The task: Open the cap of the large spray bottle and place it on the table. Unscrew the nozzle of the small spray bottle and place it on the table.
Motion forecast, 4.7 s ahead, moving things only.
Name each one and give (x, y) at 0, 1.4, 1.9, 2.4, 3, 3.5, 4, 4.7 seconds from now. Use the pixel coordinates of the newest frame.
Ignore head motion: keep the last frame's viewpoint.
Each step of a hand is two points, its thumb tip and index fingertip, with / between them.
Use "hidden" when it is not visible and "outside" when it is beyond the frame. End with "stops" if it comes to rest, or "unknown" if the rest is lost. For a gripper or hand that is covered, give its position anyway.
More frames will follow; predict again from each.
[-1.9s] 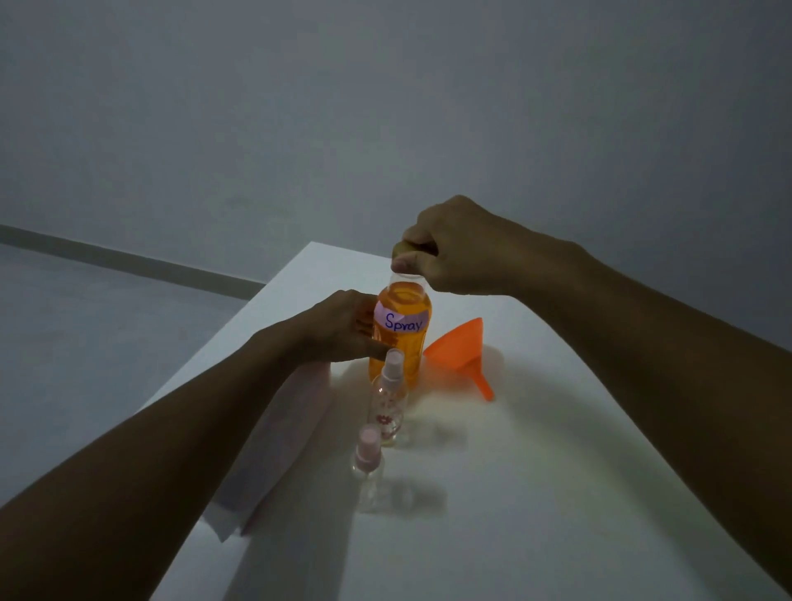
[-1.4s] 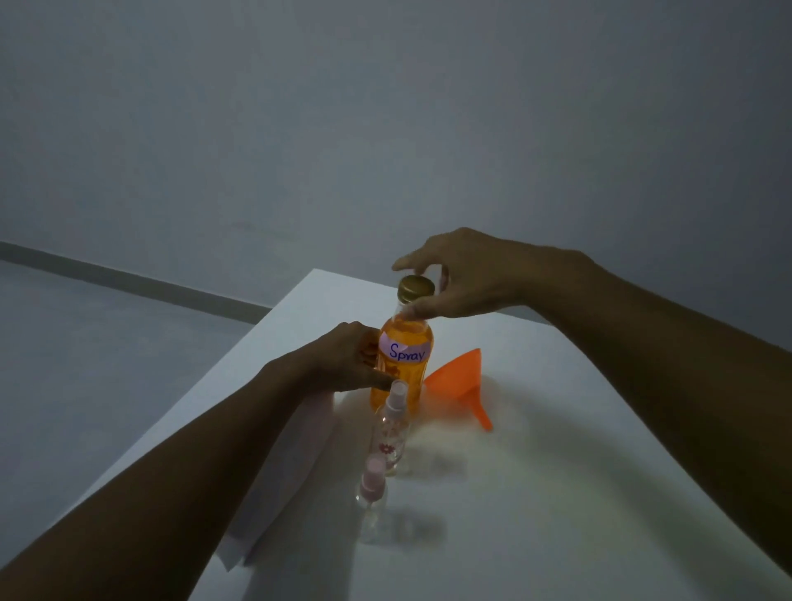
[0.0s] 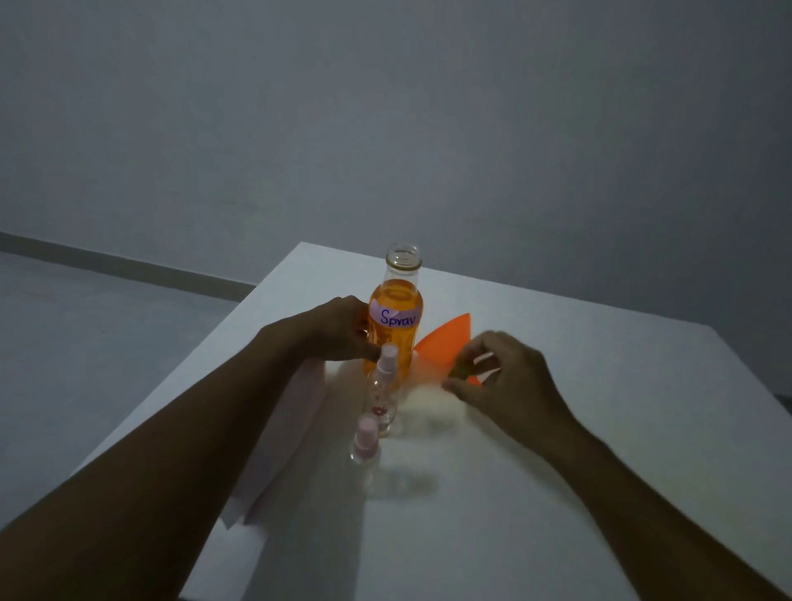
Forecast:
gold bottle cap: (463, 368) (449, 405) stops
small clear bottle with red pattern: (381, 401) (612, 500) (632, 505) (635, 508) (640, 512) (658, 510) (790, 544) outside
pale pink spray nozzle with long tube: (387, 359) (742, 514) (737, 516) (718, 517) (719, 518) (764, 522) outside outside
left hand: (393, 353)/(392, 338) (656, 533)/(629, 466) (669, 518)/(651, 489) (656, 535)/(630, 481) (651, 536)/(623, 477) (652, 518)/(622, 475) (767, 562)/(723, 499) outside
right hand: (444, 388)/(458, 373) (733, 504)/(692, 491) (678, 502)/(672, 492) (696, 484)/(669, 491) (674, 522)/(658, 469) (711, 525)/(702, 488) outside outside

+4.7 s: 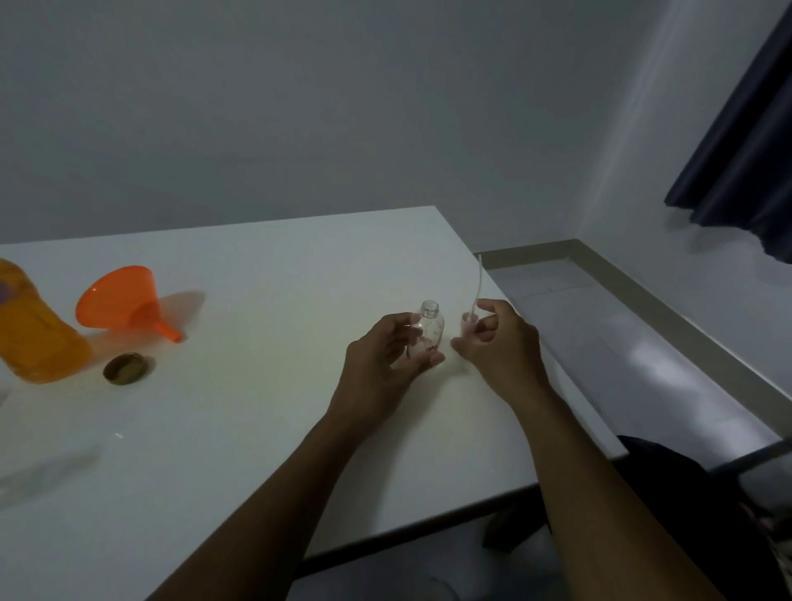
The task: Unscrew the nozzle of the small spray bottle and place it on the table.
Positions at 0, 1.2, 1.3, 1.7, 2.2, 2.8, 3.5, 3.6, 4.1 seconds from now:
small plain clear bottle: hidden outside outside (205, 397) (235, 396) (229, 410) (217, 413) (201, 398) (277, 380)
pink spray nozzle with short tube: hidden outside outside (245, 379) (277, 377) (285, 383) (313, 357) (325, 342) (329, 350)
left hand: (442, 359)/(417, 321) outside (53, 441)/(33, 419) (221, 414)/(220, 373) (236, 396)/(252, 373) (243, 417)/(251, 374) (213, 415)/(236, 396) (204, 407)/(220, 391) (293, 392)/(276, 359)
right hand: (458, 332)/(482, 302) (207, 484)/(212, 422) (210, 478)/(212, 428) (226, 366)/(242, 376) (265, 397)/(255, 368) (245, 394)/(265, 366) (321, 351)/(303, 336) (330, 340)/(317, 318) (331, 339)/(328, 324)

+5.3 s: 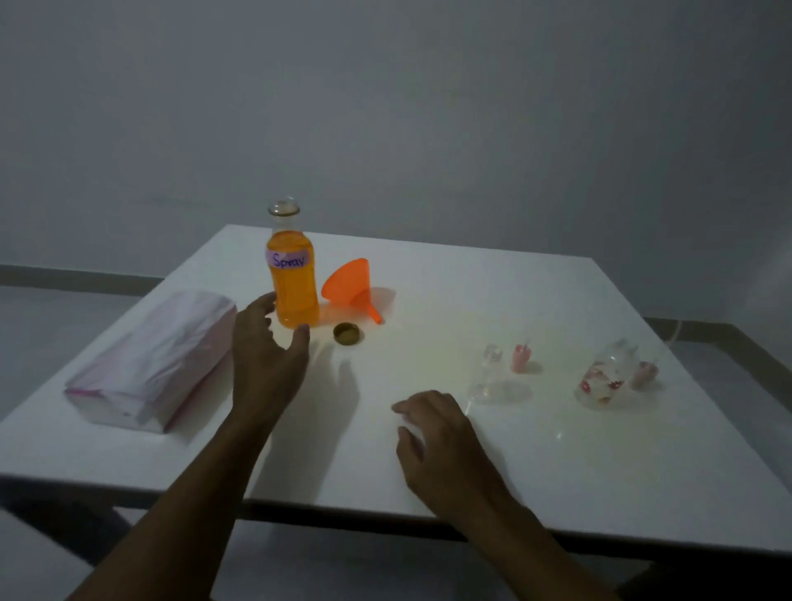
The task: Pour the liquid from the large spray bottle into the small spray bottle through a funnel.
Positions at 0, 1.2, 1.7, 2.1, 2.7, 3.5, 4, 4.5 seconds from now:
large glass bottle labeled Spray: (292, 269) (291, 277) (365, 323) (393, 319) (426, 286) (416, 273) (420, 271) (423, 270)
orange plastic funnel: (350, 288) (384, 239) (536, 285) (528, 296) (514, 301) stops
left hand: (307, 317)/(272, 290) (315, 289)/(288, 260) (384, 342)/(358, 301) (410, 340)/(387, 301) (425, 324)/(421, 263) (390, 307)/(403, 237) (392, 304)/(405, 234) (394, 302)/(409, 233)
right hand: (397, 419)/(388, 400) (367, 273)/(420, 215) (510, 316)/(563, 255) (504, 327)/(553, 270) (492, 336)/(538, 271) stops

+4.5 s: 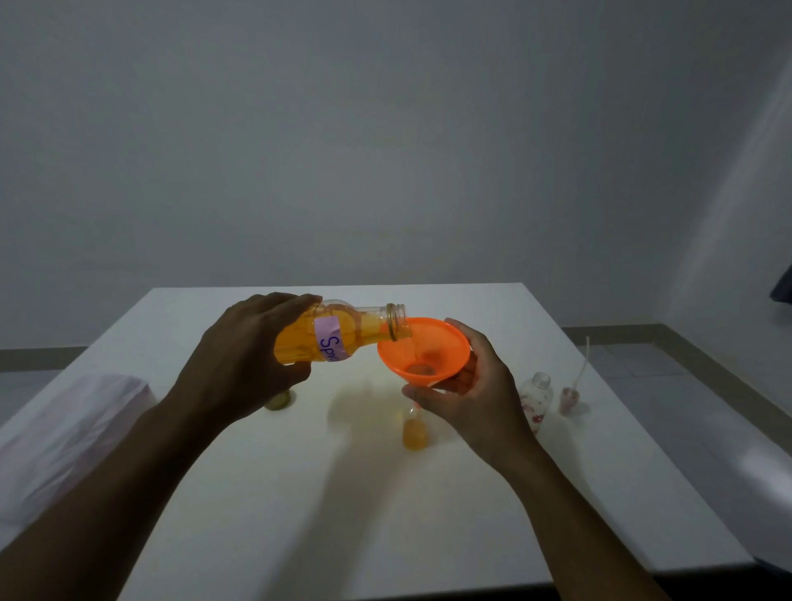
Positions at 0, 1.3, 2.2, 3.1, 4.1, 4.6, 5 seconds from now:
large glass bottle labeled Spray: (332, 332) (339, 329) (340, 338) (323, 359) (454, 326) (468, 318) (472, 315)
orange plastic funnel: (423, 353) (425, 353) (426, 350) (429, 346) (573, 326) (559, 337) (557, 339)
left hand: (304, 369)/(312, 297) (310, 365)/(319, 293) (327, 379)/(326, 318) (333, 400)/(308, 344) (461, 366)/(437, 302) (447, 356)/(449, 284) (445, 349)/(455, 277)
right hand: (407, 392)/(442, 322) (408, 388)/(445, 322) (409, 386)/(448, 318) (411, 383)/(450, 314) (549, 350)/(598, 302) (537, 367)/(583, 311) (537, 369)/(583, 312)

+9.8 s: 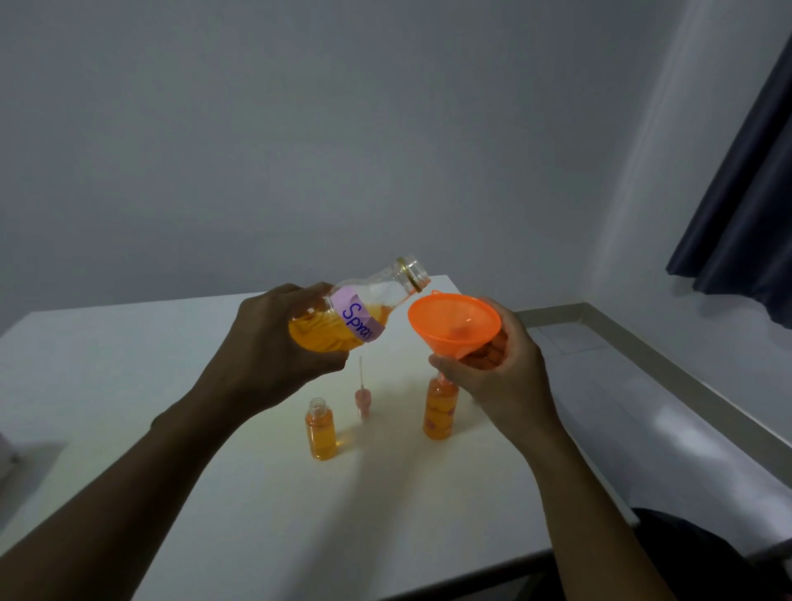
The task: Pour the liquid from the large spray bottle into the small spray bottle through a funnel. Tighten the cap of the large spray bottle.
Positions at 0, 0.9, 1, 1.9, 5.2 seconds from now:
large glass bottle labeled Spray: (353, 313) (211, 313) (150, 311) (90, 364) (98, 362)
orange plastic funnel: (454, 326) (323, 278) (248, 292) (185, 359) (161, 364)
left hand: (346, 354)/(334, 287) (219, 333)/(191, 297) (172, 327)/(141, 296) (109, 371)/(68, 343) (110, 412)/(93, 390)
right hand: (433, 358)/(480, 296) (280, 315)/(340, 244) (221, 319)/(282, 252) (156, 388)/(209, 328) outside/(83, 304)

